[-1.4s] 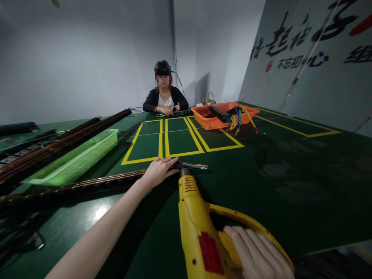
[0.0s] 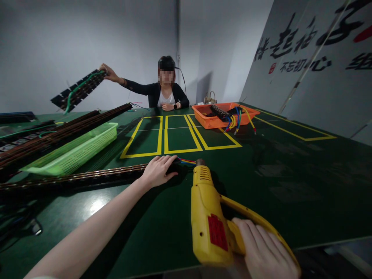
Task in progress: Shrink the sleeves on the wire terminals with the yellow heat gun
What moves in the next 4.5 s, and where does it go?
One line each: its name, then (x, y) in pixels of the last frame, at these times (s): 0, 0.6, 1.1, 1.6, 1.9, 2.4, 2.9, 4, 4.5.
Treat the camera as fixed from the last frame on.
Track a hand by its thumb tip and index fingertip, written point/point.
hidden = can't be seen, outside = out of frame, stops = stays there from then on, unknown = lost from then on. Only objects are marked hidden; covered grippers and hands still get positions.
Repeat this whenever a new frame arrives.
yellow heat gun: (208, 213) (184, 216) (184, 216) (201, 221) (222, 216) (202, 217) (187, 215) (212, 215) (181, 214)
left hand: (178, 172)/(177, 156) (175, 172)/(178, 156) (175, 171)/(178, 157) (175, 171)/(177, 158) (175, 171)/(176, 158) (178, 168)/(178, 157) (175, 169)/(178, 155) (178, 165)/(178, 155) (175, 163)/(178, 155)
right hand: (249, 241)/(237, 219) (224, 240)/(211, 221) outside/(194, 197) (208, 268)/(213, 209) (216, 267)/(235, 205) (192, 271)/(213, 204) outside/(196, 200) (205, 265)/(224, 204) (168, 275)/(193, 200)

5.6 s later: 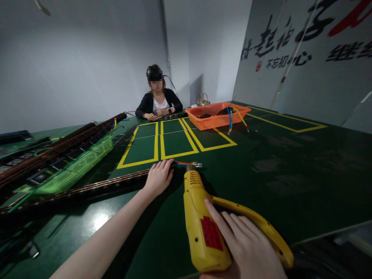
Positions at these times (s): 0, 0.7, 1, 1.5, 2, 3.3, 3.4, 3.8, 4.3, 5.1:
yellow heat gun: (201, 218) (208, 215) (190, 215) (178, 216) (178, 216) (216, 204) (213, 202) (185, 210) (177, 216) (214, 213)
right hand: outside/(211, 201) (208, 272)/(218, 199) (208, 244)/(205, 203) (204, 238)/(188, 203) (202, 239)/(188, 202) (210, 246)/(229, 194) (203, 241)/(226, 194) (176, 262)/(199, 198) (177, 278)/(187, 203) (213, 269)/(227, 201)

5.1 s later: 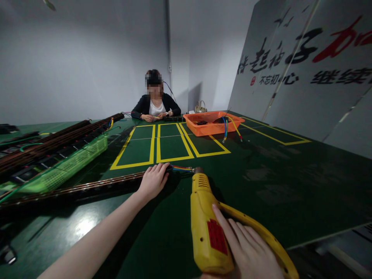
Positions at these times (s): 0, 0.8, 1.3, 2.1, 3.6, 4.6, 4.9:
yellow heat gun: (207, 219) (178, 223) (175, 224) (200, 221) (203, 225) (203, 226) (198, 226)
left hand: (168, 173)/(170, 164) (167, 173)/(169, 164) (167, 174)/(169, 164) (170, 175)/(171, 166) (181, 169)/(182, 172) (184, 163)/(183, 165) (186, 163)/(185, 169)
right hand: (203, 276)/(219, 208) outside/(193, 211) outside/(182, 208) outside/(211, 207) outside/(213, 212) outside/(216, 213) outside/(211, 213)

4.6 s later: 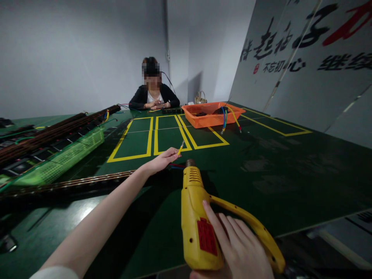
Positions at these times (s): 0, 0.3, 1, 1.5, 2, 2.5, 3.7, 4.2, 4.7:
yellow heat gun: (198, 215) (192, 216) (181, 218) (198, 214) (172, 222) (195, 214) (201, 209) (193, 216) (179, 222)
left hand: (180, 155)/(180, 156) (182, 155)/(182, 161) (177, 155)/(177, 162) (176, 156)/(171, 167) (173, 157)/(173, 164) (175, 157)/(173, 165) (176, 156)/(172, 166) (175, 157)/(174, 166) (171, 158)/(173, 165)
right hand: (192, 277)/(210, 203) (184, 278)/(205, 203) (183, 272)/(195, 204) (192, 265)/(210, 204) (193, 247)/(184, 213) (193, 263)/(207, 203) (196, 256)/(213, 199) (211, 248)/(206, 212) (207, 243)/(192, 213)

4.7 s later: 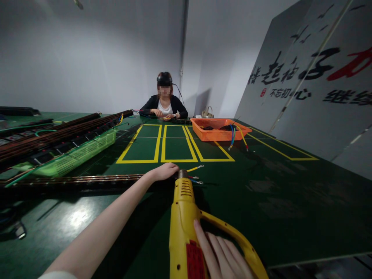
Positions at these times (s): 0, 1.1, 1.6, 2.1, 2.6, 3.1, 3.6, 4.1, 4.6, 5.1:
yellow heat gun: (187, 232) (202, 225) (199, 225) (196, 226) (201, 225) (206, 222) (212, 220) (215, 221) (188, 235) (181, 236)
left hand: (179, 168)/(179, 175) (184, 169)/(181, 175) (178, 167)/(180, 175) (178, 169)/(178, 176) (180, 170)/(180, 176) (180, 171)/(182, 174) (183, 173)/(183, 176) (182, 175)/(183, 175) (180, 167)/(183, 173) (183, 159)/(182, 173)
right hand: (213, 259)/(201, 225) (206, 263)/(219, 218) unknown

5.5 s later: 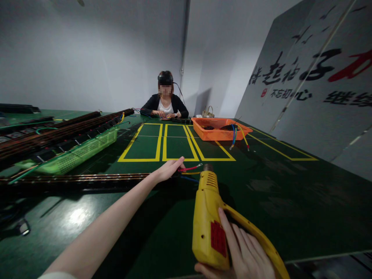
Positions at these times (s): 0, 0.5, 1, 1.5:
yellow heat gun: (210, 219) (199, 225) (186, 231) (204, 221)
right hand: (198, 265)/(225, 212) (200, 269)/(215, 217) (209, 260)/(200, 225) (193, 269)/(218, 214)

